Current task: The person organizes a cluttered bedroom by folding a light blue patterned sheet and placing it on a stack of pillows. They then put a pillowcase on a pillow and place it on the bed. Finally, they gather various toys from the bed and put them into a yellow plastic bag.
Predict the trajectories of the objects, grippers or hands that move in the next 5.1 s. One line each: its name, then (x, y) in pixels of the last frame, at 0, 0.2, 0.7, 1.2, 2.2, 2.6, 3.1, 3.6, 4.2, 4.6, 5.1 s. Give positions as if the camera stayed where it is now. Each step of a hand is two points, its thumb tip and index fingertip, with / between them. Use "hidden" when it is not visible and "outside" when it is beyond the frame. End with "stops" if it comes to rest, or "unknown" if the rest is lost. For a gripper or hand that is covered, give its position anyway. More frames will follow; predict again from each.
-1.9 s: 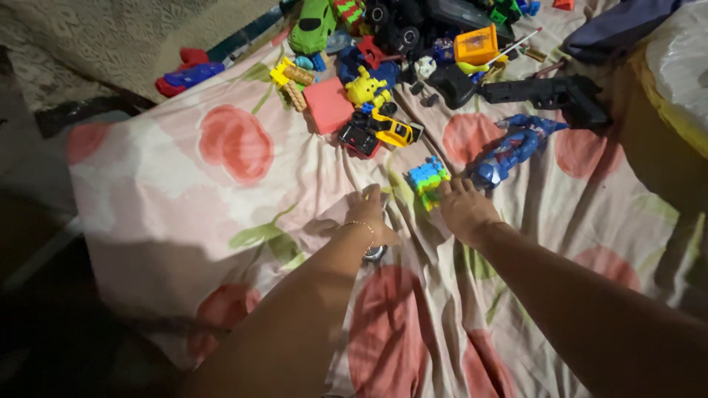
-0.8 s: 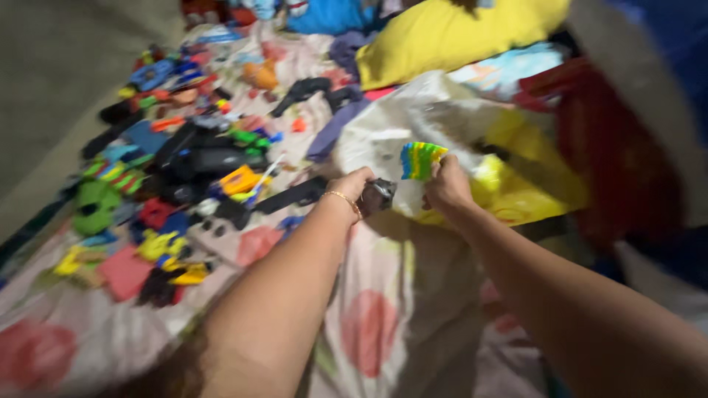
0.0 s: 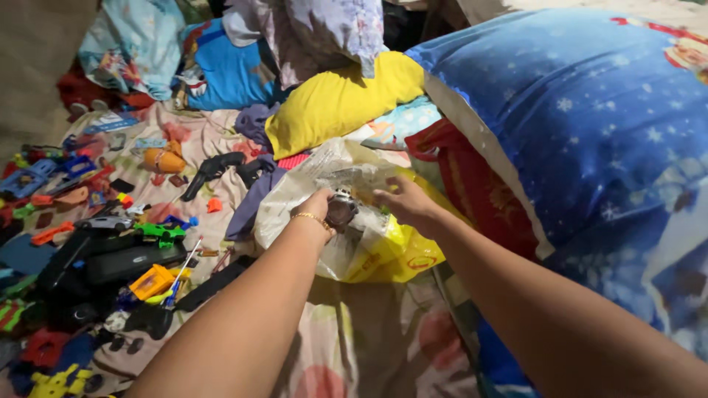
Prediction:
yellow and clear plastic bag: (360, 216) (360, 216) (302, 221) (284, 222) (333, 202) (339, 193) (345, 191) (334, 190) (278, 141) (247, 148) (239, 164)
silver-white toy car: (341, 210) (325, 207) (229, 200) hidden hidden hidden hidden (182, 148) stops
left hand: (332, 187)/(335, 192) (331, 187)/(335, 192) (302, 185)/(309, 187) (284, 184)/(287, 189) (306, 185)/(299, 181) (335, 199)/(330, 192) (348, 206)/(345, 212) (300, 180)/(299, 181) (211, 141)/(211, 126) (212, 154)/(190, 133) (218, 163)/(205, 149)
right hand: (377, 194)/(387, 185) (345, 205)/(352, 179) (296, 204)/(300, 193) (295, 194)/(297, 183) (356, 175)/(362, 168) (369, 185)/(369, 169) (396, 198)/(401, 184) (408, 214)/(411, 197) (358, 138)/(356, 116) (337, 126)/(341, 115) (336, 129)/(343, 123)

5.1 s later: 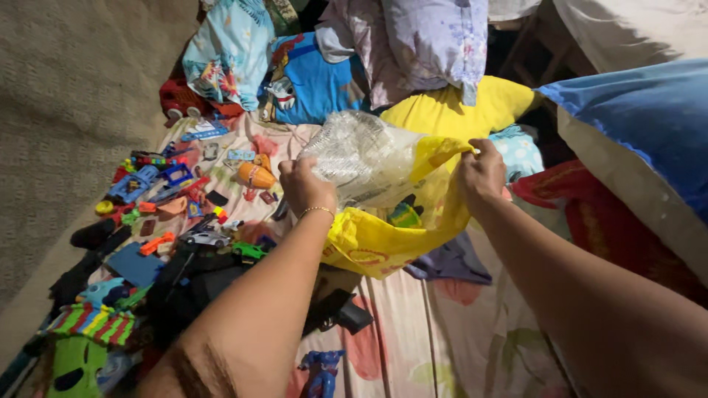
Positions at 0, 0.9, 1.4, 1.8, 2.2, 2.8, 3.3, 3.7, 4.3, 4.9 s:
yellow and clear plastic bag: (382, 197) (400, 191) (397, 210) (385, 230) (381, 226) (396, 209) (423, 197) (417, 200) (413, 197) (394, 209)
left hand: (327, 178)/(315, 162) (406, 192)/(392, 164) (392, 174)/(387, 175) (401, 173)/(395, 170) (328, 215)/(324, 170) (340, 196)/(324, 191) (343, 135)/(332, 129) (351, 152)/(347, 145) (368, 152)/(362, 150) (360, 215)/(349, 205)
right hand: (470, 150)/(474, 142) (468, 156)/(463, 144) (456, 186)/(455, 163) (425, 170)/(434, 172) (450, 144)/(457, 148) (446, 152)/(454, 153) (522, 168)/(525, 172) (484, 177)/(496, 174) (489, 173)/(494, 174) (472, 162)/(470, 164)

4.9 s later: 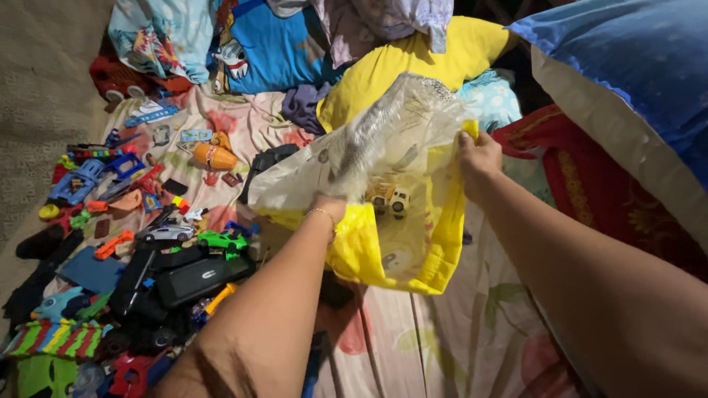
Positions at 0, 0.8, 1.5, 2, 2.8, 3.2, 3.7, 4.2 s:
yellow and clear plastic bag: (382, 193) (458, 167) (455, 166) (504, 159) (490, 186) (496, 184) (480, 173) (485, 155)
left hand: (346, 204)/(334, 194) (475, 139)/(479, 144) (418, 151)/(400, 139) (527, 144)/(534, 160) (478, 192)/(454, 154) (472, 160)/(458, 146) (432, 131)/(418, 116) (448, 129)/(431, 113)
right hand: (460, 135)/(459, 136) (566, 123)/(582, 107) (561, 159)/(580, 147) (685, 110)/(693, 105) (567, 187)/(579, 155) (585, 186)/(589, 158) (584, 137)/(627, 129) (608, 150)/(606, 141)

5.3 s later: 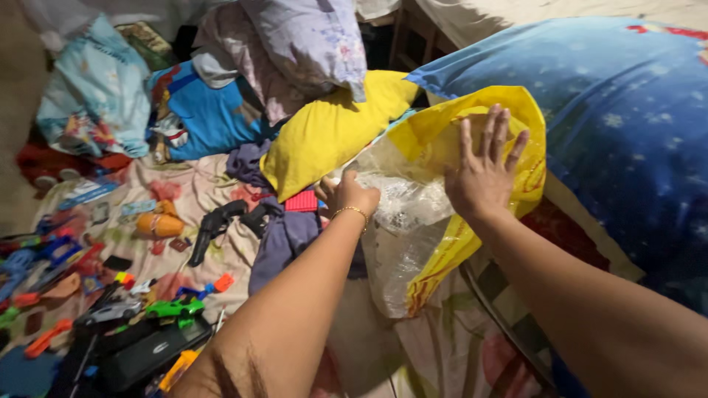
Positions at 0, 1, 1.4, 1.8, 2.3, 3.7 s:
yellow and clear plastic bag: (437, 199) (425, 184) stops
left hand: (377, 191)/(355, 173) (212, 253)/(152, 229) (120, 341)/(35, 332) outside outside (56, 299)/outside
right hand: (444, 167)/(468, 117) (304, 215)/(309, 150) (244, 259)/(244, 191) (141, 302)/(128, 229) (126, 283)/(117, 219) (195, 227)/(204, 183)

